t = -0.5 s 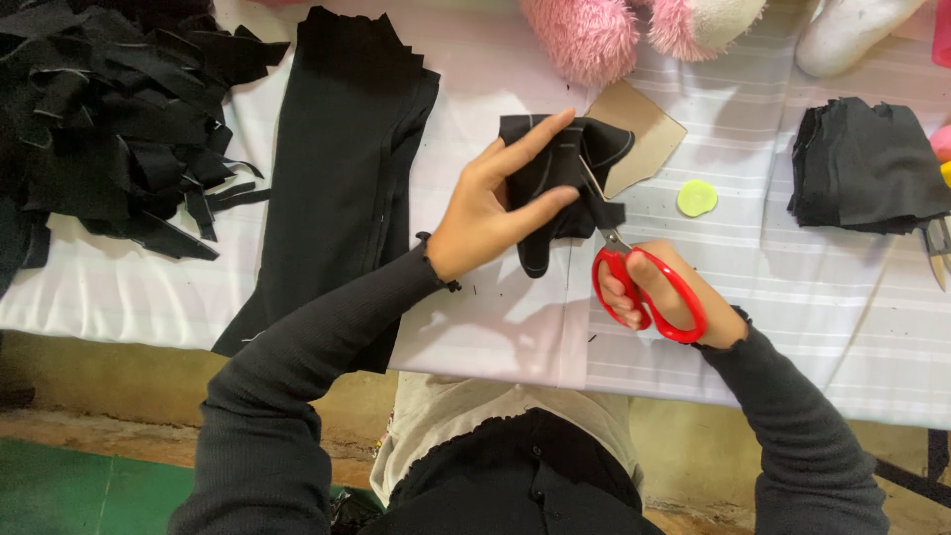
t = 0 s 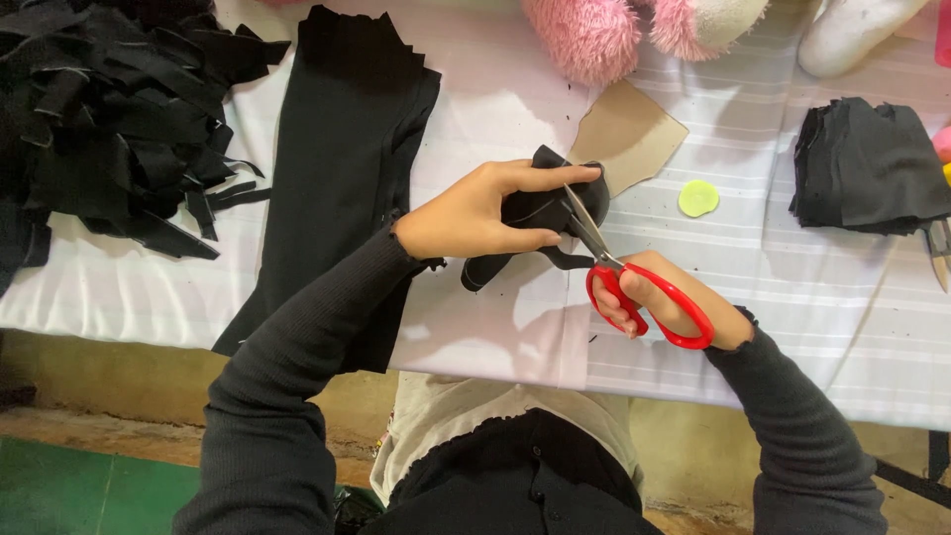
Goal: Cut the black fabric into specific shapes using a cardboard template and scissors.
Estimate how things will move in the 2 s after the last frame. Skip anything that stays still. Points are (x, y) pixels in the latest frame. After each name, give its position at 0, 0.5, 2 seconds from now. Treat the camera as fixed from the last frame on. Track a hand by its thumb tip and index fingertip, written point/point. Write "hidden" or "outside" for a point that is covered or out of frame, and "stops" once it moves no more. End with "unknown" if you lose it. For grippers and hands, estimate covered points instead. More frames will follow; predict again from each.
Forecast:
right hand: (617, 274)/(614, 315) (602, 280)/(623, 316) (598, 281)/(630, 314)

